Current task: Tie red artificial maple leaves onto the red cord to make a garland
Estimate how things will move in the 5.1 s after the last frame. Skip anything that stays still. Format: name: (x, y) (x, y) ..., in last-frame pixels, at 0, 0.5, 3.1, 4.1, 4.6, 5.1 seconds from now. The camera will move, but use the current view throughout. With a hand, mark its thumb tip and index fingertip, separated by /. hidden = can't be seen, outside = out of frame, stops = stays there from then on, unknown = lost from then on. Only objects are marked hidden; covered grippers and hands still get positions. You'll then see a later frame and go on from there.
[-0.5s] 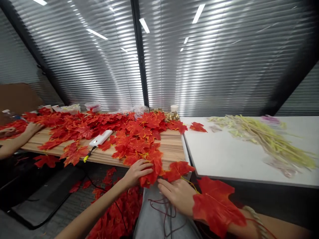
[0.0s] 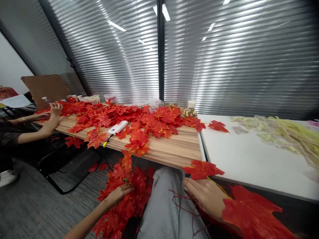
red maple leaf sprig: (234, 199) (229, 186) (218, 196) hidden hidden (235, 138)
red cord: (184, 207) (188, 201) (262, 207) hidden hidden (285, 131)
bunch of red maple leaves: (126, 189) (137, 182) stops
left hand: (126, 191)/(137, 190) (115, 186)/(120, 180) unknown
right hand: (188, 188)/(183, 185) (199, 190)/(189, 185) (223, 185)/(214, 186) unknown

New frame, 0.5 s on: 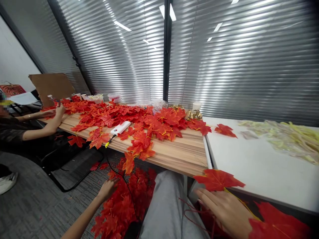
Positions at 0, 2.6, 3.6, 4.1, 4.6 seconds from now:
red maple leaf sprig: (242, 199) (228, 210) hidden hidden (253, 147)
red cord: (194, 212) (283, 228) hidden hidden (317, 142)
right hand: (208, 202)/(195, 194) (235, 198)/(223, 197) unknown

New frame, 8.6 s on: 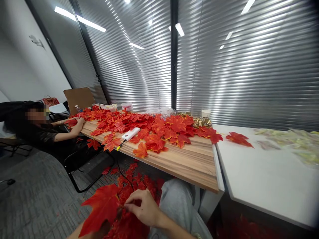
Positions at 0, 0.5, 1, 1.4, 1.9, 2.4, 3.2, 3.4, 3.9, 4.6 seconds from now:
red maple leaf sprig: (103, 207) (114, 191) hidden hidden hidden hidden hidden hidden hidden hidden
red cord: (120, 212) (128, 196) (137, 177) (193, 185) (217, 168) (210, 170) (213, 159) stops
red maple leaf sprig: hidden hidden hidden hidden (191, 127) (191, 127) (201, 130) (201, 130) (197, 134) (198, 137)
right hand: (125, 202)/(123, 206) (124, 197)/(122, 195) (134, 195)/(129, 181) (195, 172)/(192, 157) (213, 150)/(209, 154) (194, 131)/(192, 135) (208, 129)/(205, 132) (206, 130)/(203, 132) (202, 132)/(199, 134) (202, 132)/(200, 136)

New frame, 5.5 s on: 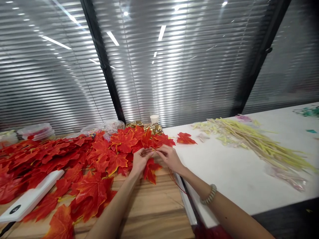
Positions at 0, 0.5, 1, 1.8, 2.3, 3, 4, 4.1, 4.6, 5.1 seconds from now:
red cord: (173, 178) (174, 180) (175, 181) (173, 180) (171, 177) (169, 179) (165, 172) (165, 172) (170, 170) (170, 169)
red maple leaf sprig: (151, 167) (150, 168) (151, 169) (150, 171) (150, 168) (126, 145) (130, 148) (130, 148) (134, 151) (132, 147)
left hand: (155, 153)/(152, 150) (156, 154)/(153, 151) (156, 155)/(153, 152) (159, 158)/(156, 155) (155, 153)/(153, 151) (128, 142)/(124, 141) unknown
right hand: (157, 152)/(154, 153) (157, 153)/(153, 154) (156, 154)/(153, 155) (156, 154)/(155, 158) (155, 152)/(156, 159) (153, 167)/(152, 169) (155, 159)/(154, 162) (156, 158)/(154, 160) (157, 153)/(155, 153) (158, 150)/(157, 151)

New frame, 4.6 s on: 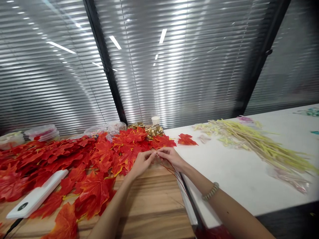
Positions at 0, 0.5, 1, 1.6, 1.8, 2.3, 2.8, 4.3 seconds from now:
red cord: (170, 170) (170, 169) (169, 168) (169, 169) (171, 171) (158, 175) stops
left hand: (156, 153)/(158, 159) (155, 153)/(156, 156) (151, 150)/(152, 154) (148, 147)/(149, 150) (146, 146)/(147, 149) (143, 144)/(145, 148) (144, 144)/(145, 148) (148, 146)/(148, 150)
right hand: (158, 154)/(155, 154) (159, 150)/(157, 151) (160, 148)/(158, 151) (158, 153)/(156, 151) (157, 153)/(156, 151) (155, 157)/(153, 155) (154, 162)/(156, 163) (153, 163)/(153, 163)

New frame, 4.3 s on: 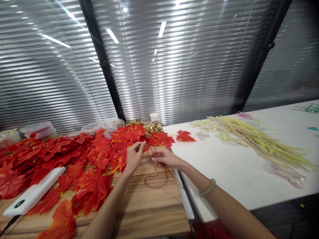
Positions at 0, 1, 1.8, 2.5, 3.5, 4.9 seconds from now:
left hand: (146, 143)/(147, 147) (148, 145)/(149, 149) (149, 145)/(149, 149) (149, 146)/(149, 150) (151, 146)/(150, 151) (153, 149)/(153, 152)

